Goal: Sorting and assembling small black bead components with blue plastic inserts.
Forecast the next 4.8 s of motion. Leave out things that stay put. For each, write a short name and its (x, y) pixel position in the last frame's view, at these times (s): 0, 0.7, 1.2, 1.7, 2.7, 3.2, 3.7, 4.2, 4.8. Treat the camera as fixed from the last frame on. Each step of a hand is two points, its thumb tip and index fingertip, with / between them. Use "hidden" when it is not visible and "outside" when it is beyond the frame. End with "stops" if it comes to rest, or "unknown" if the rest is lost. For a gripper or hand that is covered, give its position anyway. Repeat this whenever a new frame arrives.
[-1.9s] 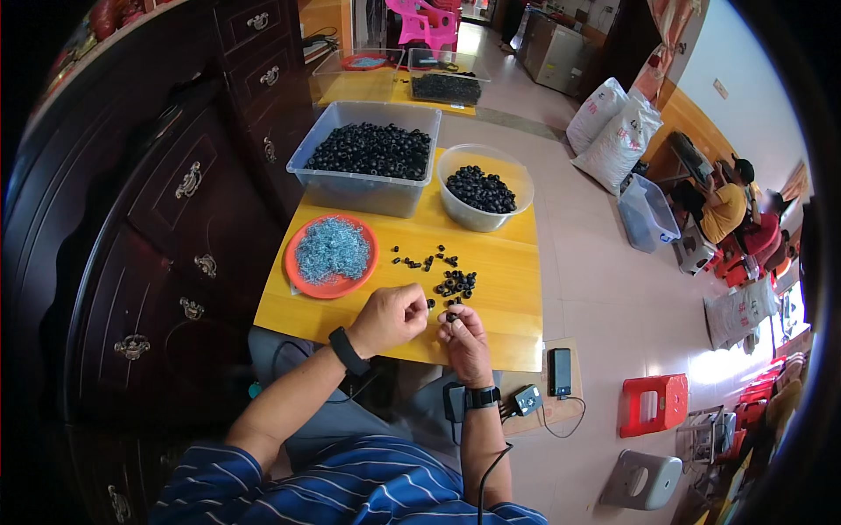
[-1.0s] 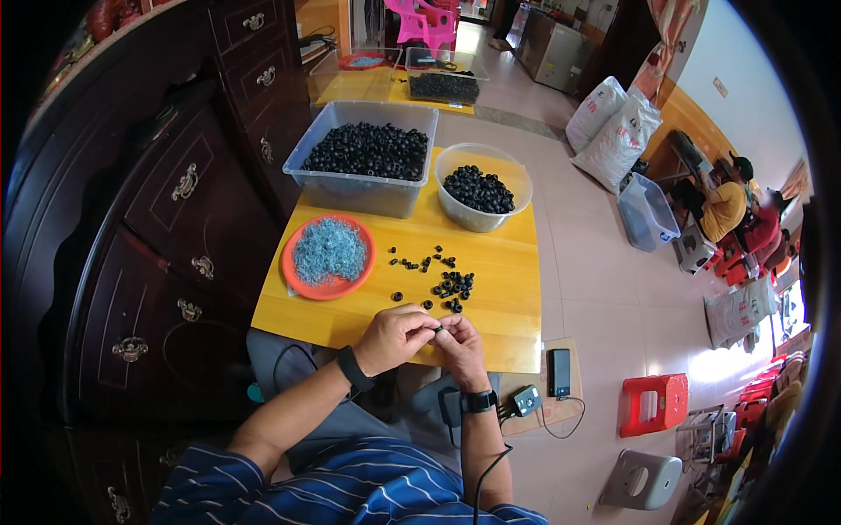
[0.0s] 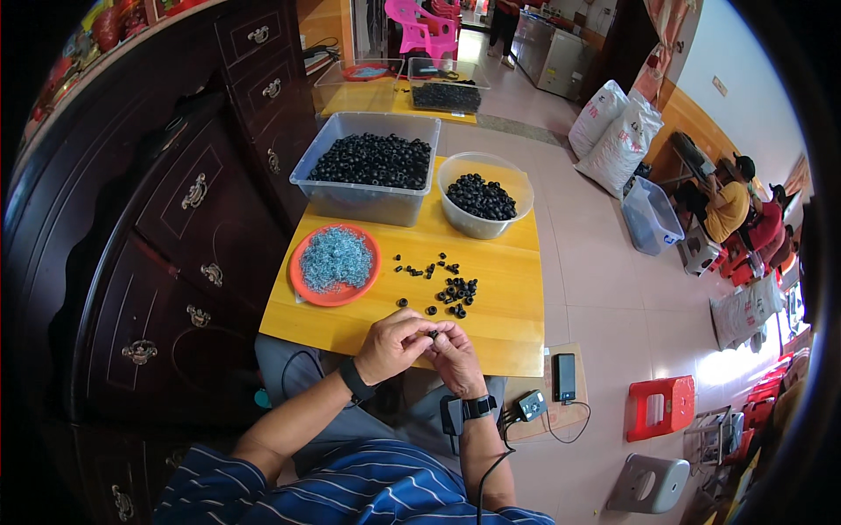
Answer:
round black bead: (434, 335) (430, 335) (428, 335) (430, 332) (426, 335) (425, 338) (426, 340) (424, 341) (422, 349)
left hand: (428, 339)/(434, 329) (429, 318)/(428, 308) (425, 280)/(425, 272) (426, 281)/(425, 277) (415, 335)/(415, 331) (417, 338)/(416, 331) (419, 341)/(418, 334) (417, 342)/(416, 336) (420, 360)/(431, 341)
right hand: (441, 335)/(435, 327) (436, 336)/(429, 329) (432, 338)/(430, 330) (435, 335)/(431, 329) (432, 342)/(432, 331) (428, 343)/(423, 334) (432, 343)/(424, 338) (430, 343)/(422, 339) (432, 345)/(429, 334)

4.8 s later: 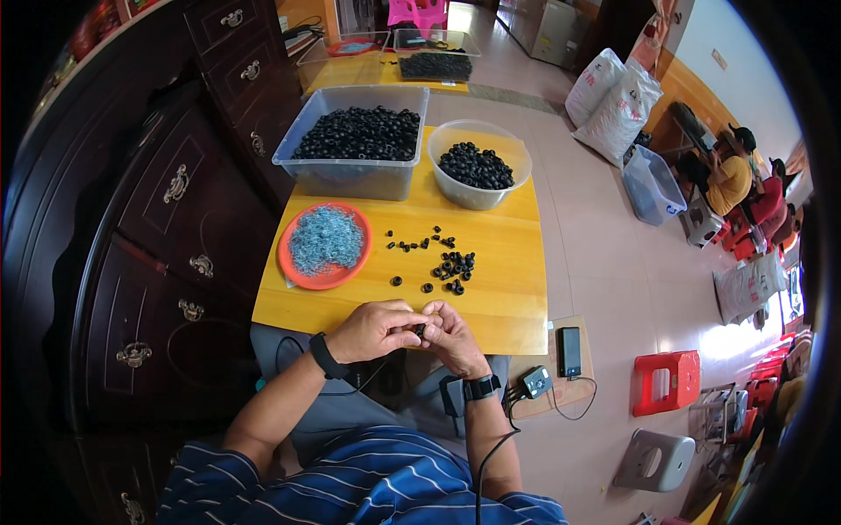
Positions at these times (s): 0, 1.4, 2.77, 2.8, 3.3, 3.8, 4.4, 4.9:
left hand: (417, 341)/(428, 321) (419, 341)/(420, 330) (403, 348)/(403, 327) (401, 346)/(399, 326) (322, 306)/(320, 301) (326, 275)/(323, 270) (321, 268)/(317, 266) (316, 269)/(313, 267)
right hand: (430, 325)/(427, 313) (430, 326)/(430, 323) (421, 324)/(425, 320) (424, 319)/(428, 315) (474, 197)/(481, 188) (442, 333)/(441, 332) (405, 400)/(404, 394) (508, 380)/(509, 379)

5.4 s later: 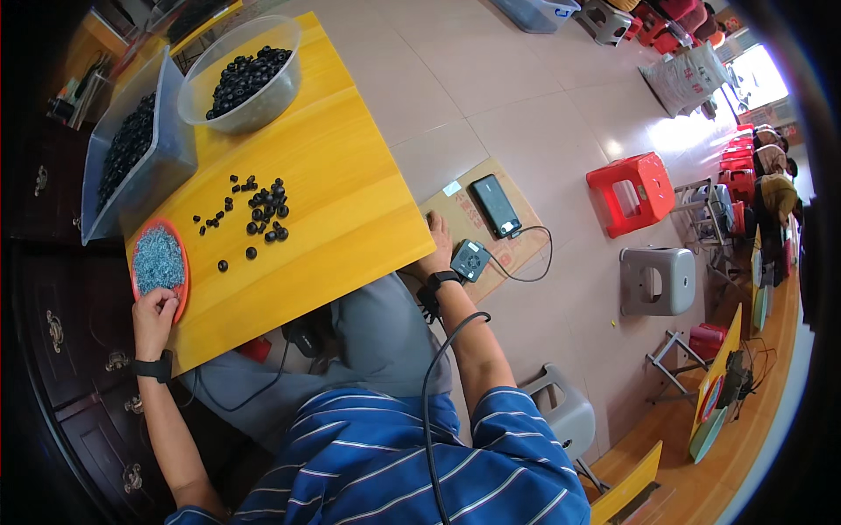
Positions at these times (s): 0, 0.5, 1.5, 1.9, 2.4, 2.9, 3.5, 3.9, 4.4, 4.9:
brown cardboard box: (478, 230) (478, 230) (478, 230) (478, 230) (478, 230) (478, 230) (478, 230) (486, 214) (499, 226) (505, 230)
left hand: (170, 300)/(170, 301) (168, 302)/(169, 303) (172, 297)/(172, 296) (173, 298)/(173, 295) (176, 296)/(176, 293) (175, 302)/(175, 297) (176, 307)/(174, 306) (174, 314)/(173, 312) (176, 321)/(174, 317) (184, 304)/(186, 302)
right hand: (415, 240)/(419, 219) (431, 230)/(435, 202) (487, 301)/(455, 278) (556, 393)/(482, 336) outside outside (477, 122)/(478, 122) (512, 167)/(531, 164) (535, 195)/(543, 198) (541, 224)/(546, 234)

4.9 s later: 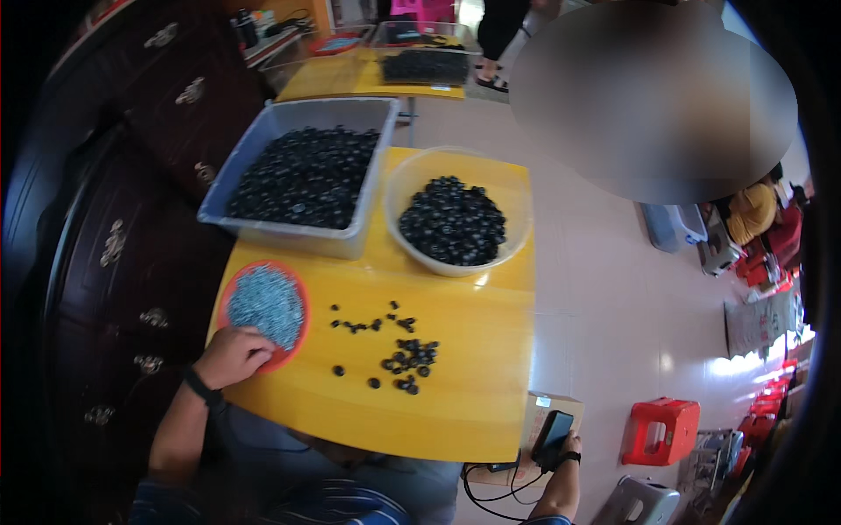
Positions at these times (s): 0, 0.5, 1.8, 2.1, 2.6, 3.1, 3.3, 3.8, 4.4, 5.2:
round black bead: (373, 383) (373, 383) (385, 373) (401, 384) (395, 392) (375, 395) hidden hidden hidden hidden
brown cardboard box: (541, 423) (510, 451) stops
left hand: (268, 354)/(269, 352) (264, 354)/(268, 351) (274, 344)/(277, 339) (319, 388)/(323, 385) (355, 395)/(362, 391) (360, 400)/(370, 398) (360, 399)/(366, 396) (357, 400)/(364, 398) (356, 406)/(368, 400) (344, 386)/(343, 406)
right hand: (571, 430)/(569, 438) (617, 365)/(620, 362) (383, 376)/(391, 368) (404, 389)/(405, 376) (398, 397)/(398, 384) (382, 394)/(375, 403) (372, 396)/(370, 400) (374, 399)/(374, 399) stops

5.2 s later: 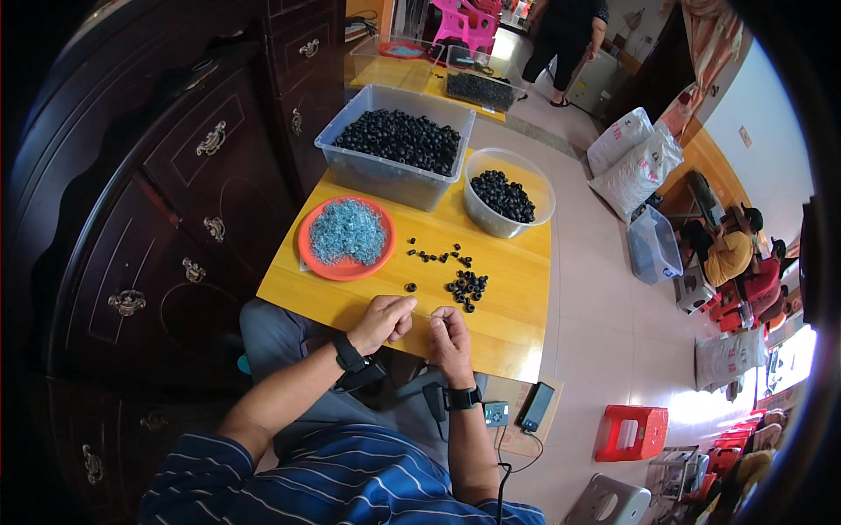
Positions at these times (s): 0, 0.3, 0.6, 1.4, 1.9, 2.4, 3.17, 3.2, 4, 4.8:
round black bead: hidden hidden (493, 318) (466, 328) (428, 330) (429, 331) hidden hidden (448, 323) (450, 325)
left hand: (411, 301)/(405, 321) (409, 309)/(407, 323) (415, 318)/(412, 325) (426, 331)/(426, 333) (421, 322)/(425, 318) (422, 330)/(425, 324) (436, 335)/(451, 320) (437, 334)/(453, 320) (437, 267)/(433, 258) (440, 265)/(440, 260)
right hand: (433, 319)/(434, 317) (456, 320)/(458, 323) (485, 311)/(489, 313) (463, 330)/(469, 315) (424, 336)/(428, 322) (425, 335)/(429, 326) (443, 329)/(437, 323) (445, 328)/(439, 323) (449, 324)/(447, 318) (453, 325)/(451, 319)

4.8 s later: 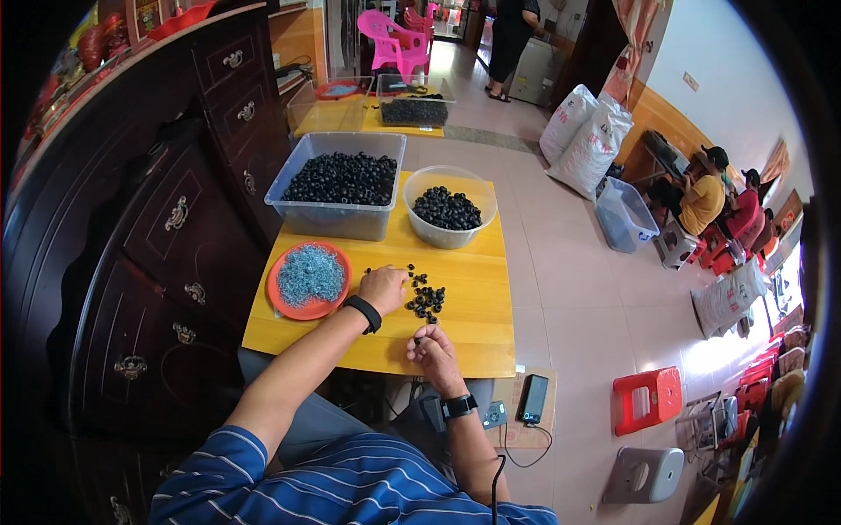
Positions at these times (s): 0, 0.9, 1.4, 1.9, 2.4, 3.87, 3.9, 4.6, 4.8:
round black bead: (419, 340) (423, 337) (410, 339) (409, 338) (405, 338) (397, 345) (397, 344) (387, 346) (387, 349)
left hand: (401, 287)/(401, 283) (407, 296)/(405, 296) (401, 335)/(408, 330) (398, 342)/(402, 336) (395, 343)/(397, 337) (394, 350)/(405, 334) (394, 349)/(404, 334) (387, 362)/(393, 341) (387, 363)/(396, 344)
right hand: (422, 340)/(419, 334) (432, 337)/(425, 332) (420, 342)/(416, 334) (420, 339)/(416, 331) (416, 340)/(409, 332) (406, 340)/(401, 340) (405, 340)/(401, 339) (389, 349)/(389, 342) (390, 351)/(389, 343)

